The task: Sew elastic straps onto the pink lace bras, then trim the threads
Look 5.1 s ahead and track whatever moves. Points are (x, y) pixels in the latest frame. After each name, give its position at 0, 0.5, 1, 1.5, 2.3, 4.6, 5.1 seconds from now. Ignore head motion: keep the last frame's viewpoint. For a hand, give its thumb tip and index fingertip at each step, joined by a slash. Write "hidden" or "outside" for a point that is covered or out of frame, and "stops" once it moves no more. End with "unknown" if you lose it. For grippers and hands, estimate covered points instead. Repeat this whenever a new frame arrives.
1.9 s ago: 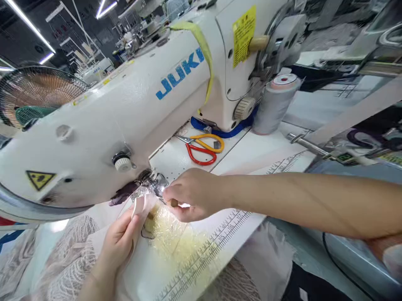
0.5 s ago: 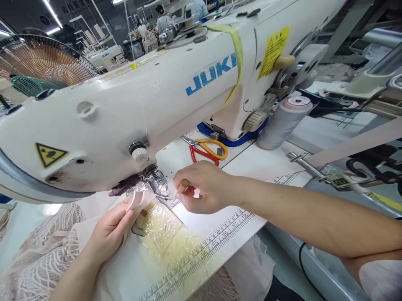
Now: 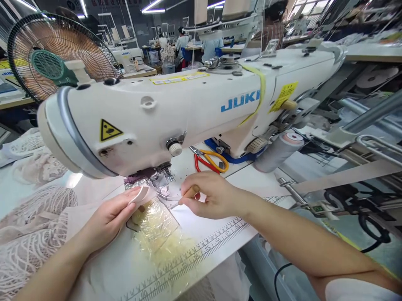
wooden-handled awl: (190, 193) (190, 191) (179, 207) (170, 206) (200, 173) (188, 175) (188, 175)
pink lace bra: (44, 251) (57, 245) (43, 257) (38, 264) (43, 261) (35, 257) (33, 254)
left hand: (137, 205)/(146, 200) (138, 205)/(145, 203) (137, 206)/(148, 197) (135, 207)/(148, 193) (140, 221)/(148, 211) (143, 222)/(147, 217) (143, 220)/(142, 199)
right hand: (185, 198)/(190, 204) (183, 197)/(188, 201) (181, 206)/(177, 212) (175, 208)/(177, 212) (210, 187)/(212, 192) (152, 248)/(152, 251) (153, 247)/(152, 250)

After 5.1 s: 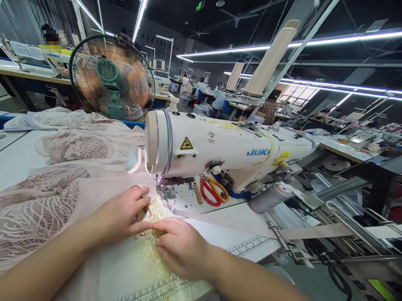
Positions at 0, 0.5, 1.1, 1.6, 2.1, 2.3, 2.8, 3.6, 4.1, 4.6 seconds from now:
pink lace bra: (50, 222) (29, 232) (17, 252) (47, 279) (74, 256) (77, 250) (63, 246) (67, 231) (71, 222) (63, 230)
left hand: (150, 223)/(150, 203) (139, 208)/(143, 200) outside/(52, 229) unknown
right hand: (161, 250)/(158, 254) (139, 285)/(138, 279) outside (175, 242)/(171, 247) (137, 269)/(131, 245) (124, 276)/(110, 247) (140, 261)/(131, 241) (156, 252)/(150, 238) (158, 245)/(151, 233) (168, 232)/(165, 230)

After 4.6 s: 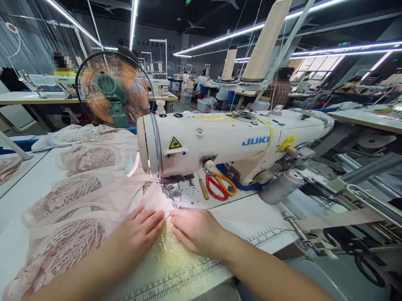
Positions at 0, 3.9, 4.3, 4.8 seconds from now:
pink lace bra: (82, 230) (86, 178) stops
pink lace bra: hidden (75, 240) (65, 239) (68, 232)
left hand: (154, 232)/(167, 224) (42, 251)/(73, 211) (159, 233)/(162, 214) (162, 214)/(163, 204)
right hand: (175, 229)/(173, 227) (160, 211)/(157, 214) (182, 234)/(174, 234) (182, 239)/(172, 236)

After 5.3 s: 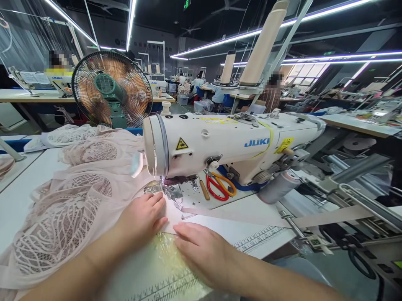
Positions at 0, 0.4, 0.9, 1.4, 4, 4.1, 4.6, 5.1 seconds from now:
pink lace bra: (69, 230) (70, 225) (65, 223) (64, 223) (88, 227) (86, 227) (86, 231) (88, 224)
left hand: (162, 216)/(163, 201) (157, 213)/(161, 213) (149, 221)/(166, 213) (144, 211)/(161, 205) (157, 213)/(162, 214) (156, 218)/(163, 211) (156, 223)/(162, 209) (159, 215)/(164, 204)
right hand: (185, 253)/(178, 250) (171, 248)/(168, 238) (167, 249)/(164, 231) (168, 249)/(164, 232) (149, 260)/(149, 235) (151, 264)/(152, 240) (178, 263)/(173, 235) (176, 256)/(172, 227)

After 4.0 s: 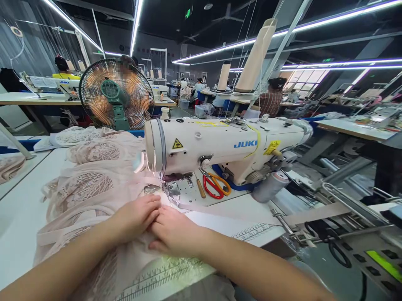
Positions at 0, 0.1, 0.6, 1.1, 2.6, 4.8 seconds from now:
pink lace bra: (91, 222) (90, 222) (89, 224) (92, 216) (90, 211) (94, 170)
left hand: (156, 207)/(161, 209) (155, 212)/(161, 207) (155, 217)/(161, 206) (158, 210)/(163, 201) (154, 222)/(168, 217) unknown
right hand: (148, 250)/(148, 229) (150, 253)/(151, 233) (174, 253)/(170, 229) (172, 247)/(170, 221) (174, 245)/(169, 223) unknown

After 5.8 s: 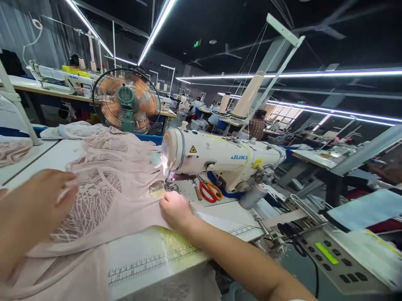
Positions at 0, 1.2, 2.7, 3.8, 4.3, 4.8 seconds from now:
pink lace bra: (88, 217) (92, 203) (111, 189) (96, 194) (86, 219) (104, 257)
right hand: (165, 205)/(162, 209) (183, 239)/(174, 225) (173, 230)/(170, 215) (149, 257)/(146, 248) outside (179, 244)/(173, 244)

